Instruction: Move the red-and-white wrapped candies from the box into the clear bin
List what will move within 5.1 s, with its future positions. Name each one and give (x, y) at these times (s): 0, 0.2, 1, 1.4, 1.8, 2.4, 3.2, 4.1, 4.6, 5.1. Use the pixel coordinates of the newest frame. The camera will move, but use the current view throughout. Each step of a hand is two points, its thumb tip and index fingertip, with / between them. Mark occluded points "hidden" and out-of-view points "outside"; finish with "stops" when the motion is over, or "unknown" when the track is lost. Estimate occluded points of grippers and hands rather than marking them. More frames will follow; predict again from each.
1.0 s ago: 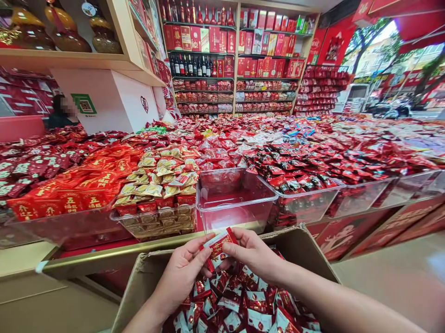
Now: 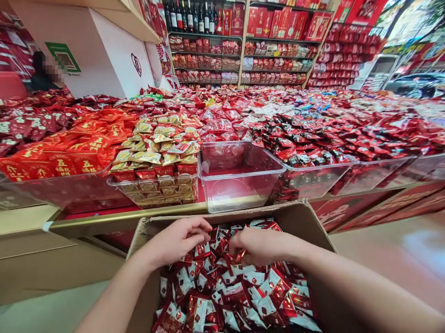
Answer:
red-and-white wrapped candy: hidden hidden (215, 231) (212, 227) (210, 231) (212, 215) (212, 219) (215, 156) (212, 168) (210, 179)
left hand: (204, 238)/(213, 233) (206, 252)/(211, 238) (215, 216)/(216, 219) (201, 208)/(206, 212) (201, 207)/(206, 204) (220, 221)/(220, 210) (213, 220)/(212, 214) (221, 231)/(223, 232) unknown
right hand: (247, 260)/(236, 257) (246, 256)/(241, 252) (224, 220)/(231, 229) (222, 214)/(225, 226) (218, 229)/(216, 233) (224, 212)/(223, 219) (219, 219)/(220, 222) (217, 148)/(221, 152) unknown

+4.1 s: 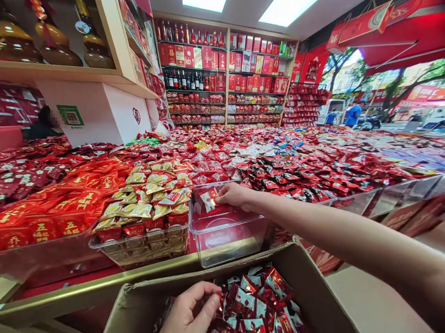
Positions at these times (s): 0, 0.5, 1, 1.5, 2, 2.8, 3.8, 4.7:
red-and-white wrapped candy: (210, 199) (208, 212) (205, 225) stops
red-and-white wrapped candy: hidden hidden hidden hidden (225, 290) (227, 317) (220, 307) (226, 298)

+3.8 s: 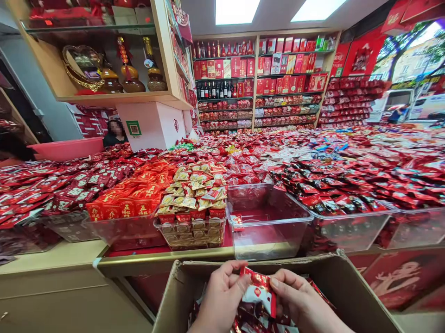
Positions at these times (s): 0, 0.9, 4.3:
red-and-white wrapped candy: (258, 290) (264, 281) (244, 190)
left hand: (254, 278)/(249, 267) (238, 258)/(241, 250) unknown
right hand: (272, 280)/(277, 293) (281, 283)/(287, 282) (247, 204)/(247, 193)

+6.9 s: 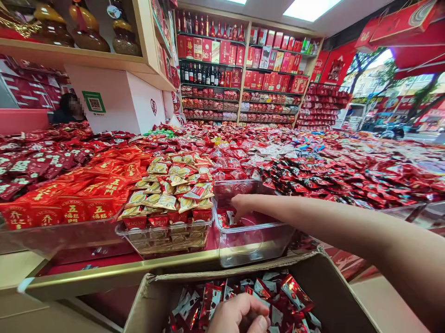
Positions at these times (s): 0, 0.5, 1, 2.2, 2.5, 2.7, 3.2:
red-and-white wrapped candy: hidden hidden hidden (266, 303) (263, 302) (262, 293) (258, 301)
right hand: (227, 213)/(233, 212) (233, 207)/(234, 203) (281, 327)/(273, 322) (271, 320)/(272, 306) (271, 306)/(270, 309) (271, 297)/(268, 308) (270, 309)/(263, 303)

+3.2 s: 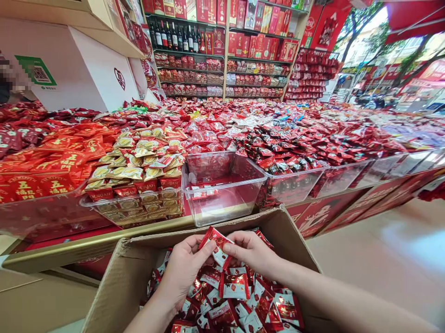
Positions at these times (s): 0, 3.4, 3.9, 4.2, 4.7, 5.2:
red-and-white wrapped candy: (218, 247) hidden (213, 186) (214, 187) stops
left hand: (217, 241)/(218, 239) (222, 277)/(225, 274) (220, 284)/(224, 277) (217, 292)/(221, 285) (186, 273)/(189, 263) (208, 262)/(216, 262)

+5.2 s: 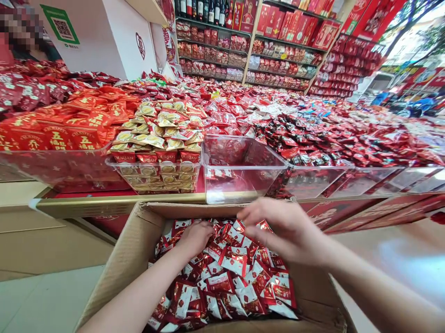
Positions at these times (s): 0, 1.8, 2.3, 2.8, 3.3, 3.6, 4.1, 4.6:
red-and-white wrapped candy: hidden hidden hidden (211, 224) (226, 213) (217, 210) (211, 216) (211, 225)
left hand: (212, 235)/(218, 236) (213, 256)/(218, 230) unknown
right hand: (253, 232)/(247, 233) (259, 234)/(262, 231) (227, 266)/(216, 250) (216, 222)/(219, 226) (228, 192)/(233, 206) (219, 207)/(221, 211) (215, 220)/(216, 221) (212, 226)/(215, 216)

